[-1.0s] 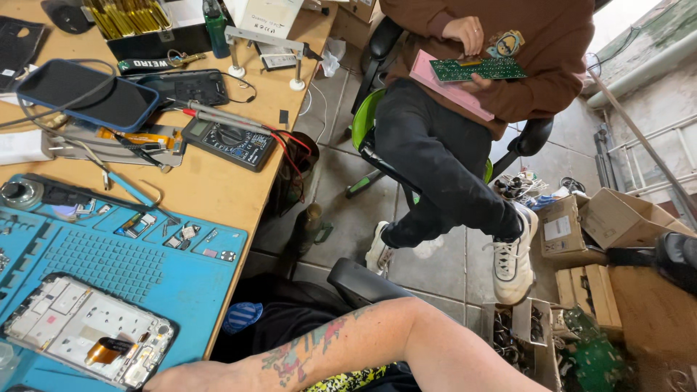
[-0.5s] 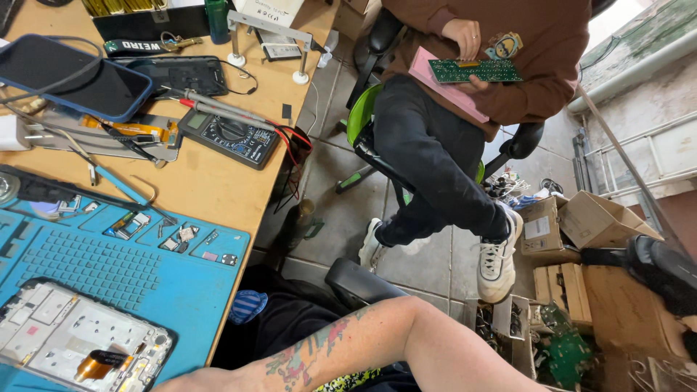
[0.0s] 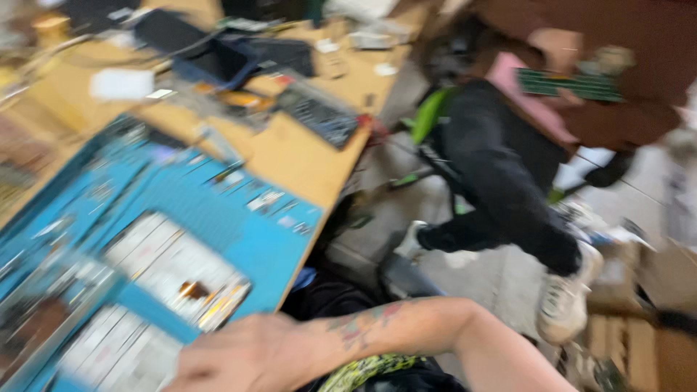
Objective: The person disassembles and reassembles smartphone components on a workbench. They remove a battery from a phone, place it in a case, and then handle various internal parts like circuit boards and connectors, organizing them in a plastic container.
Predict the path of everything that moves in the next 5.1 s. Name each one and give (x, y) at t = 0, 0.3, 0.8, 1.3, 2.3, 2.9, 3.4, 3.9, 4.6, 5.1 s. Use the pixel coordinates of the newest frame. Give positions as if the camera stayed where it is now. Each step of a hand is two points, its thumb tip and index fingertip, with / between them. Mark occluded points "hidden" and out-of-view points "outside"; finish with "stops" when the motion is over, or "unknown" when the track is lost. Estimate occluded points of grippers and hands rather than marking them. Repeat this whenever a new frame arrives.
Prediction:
right hand: (207, 386)/(174, 365) outside/(172, 377) outside/(186, 365) outside/(180, 371) outside/(168, 382) outside/(163, 381) outside/(158, 387) outside/(166, 379) (205, 387)/(180, 354) (202, 337)/(189, 330)

